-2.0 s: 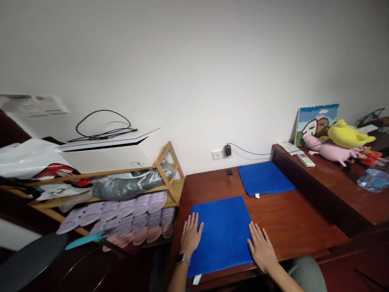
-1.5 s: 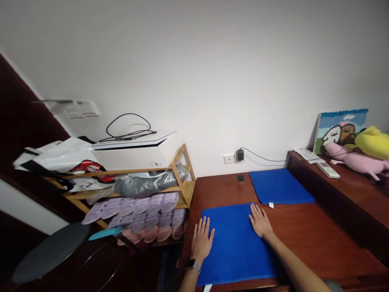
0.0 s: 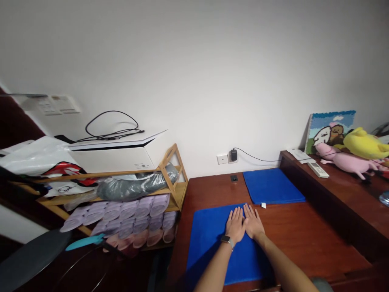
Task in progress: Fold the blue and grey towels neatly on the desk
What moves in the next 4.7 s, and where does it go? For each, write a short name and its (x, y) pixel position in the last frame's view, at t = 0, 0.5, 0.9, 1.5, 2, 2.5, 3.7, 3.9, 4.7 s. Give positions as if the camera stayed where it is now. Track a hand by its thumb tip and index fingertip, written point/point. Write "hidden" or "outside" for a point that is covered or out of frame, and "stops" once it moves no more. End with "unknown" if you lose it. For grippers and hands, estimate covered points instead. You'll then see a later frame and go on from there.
left hand: (244, 218)/(241, 207) (204, 217)/(199, 208) (229, 217)/(226, 205) (205, 218)/(202, 207) (236, 218)/(234, 206) (203, 225)/(198, 215) (205, 251)/(202, 235) (234, 258)/(233, 238) (194, 289)/(197, 269)

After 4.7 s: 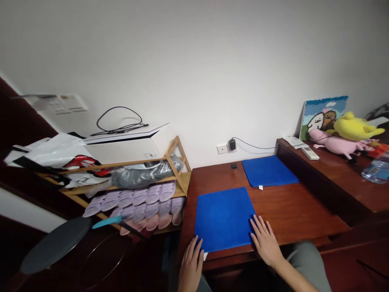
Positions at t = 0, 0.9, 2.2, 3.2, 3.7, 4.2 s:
blue towel: (224, 218) (227, 220) (290, 248) (266, 165) (267, 169) (267, 168)
left hand: (201, 252)/(203, 238) (192, 261)/(200, 250) (221, 243)/(225, 254) (251, 176)/(254, 176) (251, 185)/(255, 185) (262, 182)/(261, 176)
right hand: (251, 234)/(250, 220) (269, 244)/(260, 237) outside/(378, 221) (296, 169)/(292, 169) (298, 181)/(293, 180) (277, 179)/(277, 173)

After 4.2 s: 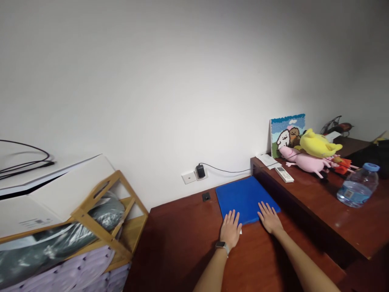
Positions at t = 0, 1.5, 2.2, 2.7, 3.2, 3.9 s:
blue towel: (246, 200) (218, 287) (221, 289) stops
left hand: (242, 223)/(240, 212) outside (225, 273)/(219, 254) (230, 258)/(227, 239) (226, 245)/(220, 232) (239, 243)/(235, 229)
right hand: (258, 212)/(258, 203) outside/(250, 270) (242, 261)/(243, 242) (240, 255)/(239, 238) (238, 242)/(239, 227) (237, 240)/(238, 226)

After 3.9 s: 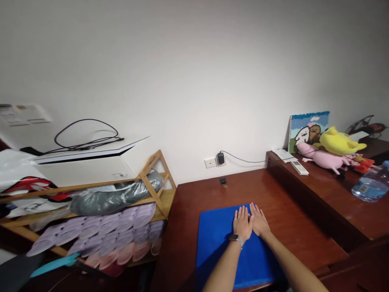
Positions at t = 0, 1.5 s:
left hand: (250, 217)/(247, 207) (237, 250)/(236, 231)
right hand: (248, 216)/(250, 206) (257, 245)/(258, 229)

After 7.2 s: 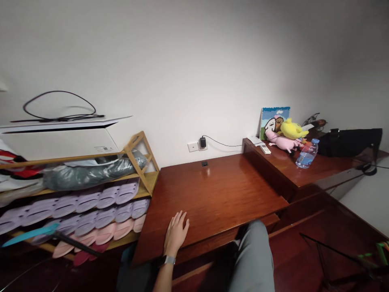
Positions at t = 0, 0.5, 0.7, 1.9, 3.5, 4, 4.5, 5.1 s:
narrow folded blue towel: hidden (286, 234) (222, 201) (175, 171) (177, 168) stops
long blue towel with white tag: hidden hidden hidden hidden (195, 222) (185, 209) (191, 205) (180, 204)
left hand: (187, 220)/(186, 213) (187, 221)/(186, 213) (179, 218)/(182, 212) (171, 224)/(175, 211) (192, 205)/(188, 209) (96, 212)/(91, 218) (123, 191)/(121, 190) (203, 212)/(207, 209)

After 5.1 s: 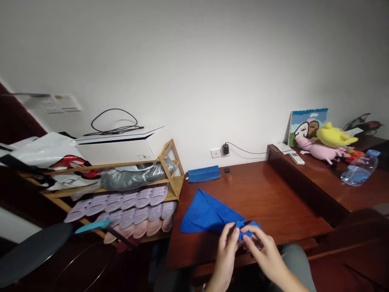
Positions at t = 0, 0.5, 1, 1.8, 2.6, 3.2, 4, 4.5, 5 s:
long blue towel with white tag: (211, 216) (211, 216) (211, 223) (203, 252) (232, 244) (228, 193) (233, 215) (234, 220) (236, 222)
left hand: (236, 228)/(238, 224) (224, 238)/(224, 223) (222, 243)/(223, 236) (182, 244)/(186, 260) (161, 206)/(167, 206) (172, 212)/(174, 211) (180, 254)/(188, 244) (183, 264)/(188, 253) (186, 214)/(189, 209)
right hand: (244, 237)/(241, 231) (237, 247)/(230, 232) (238, 259)/(231, 251) (231, 281)/(238, 264) (298, 223)/(304, 223) (277, 198)/(277, 198) (287, 229)/(280, 220) (288, 229)/(283, 218) (277, 219)/(275, 210)

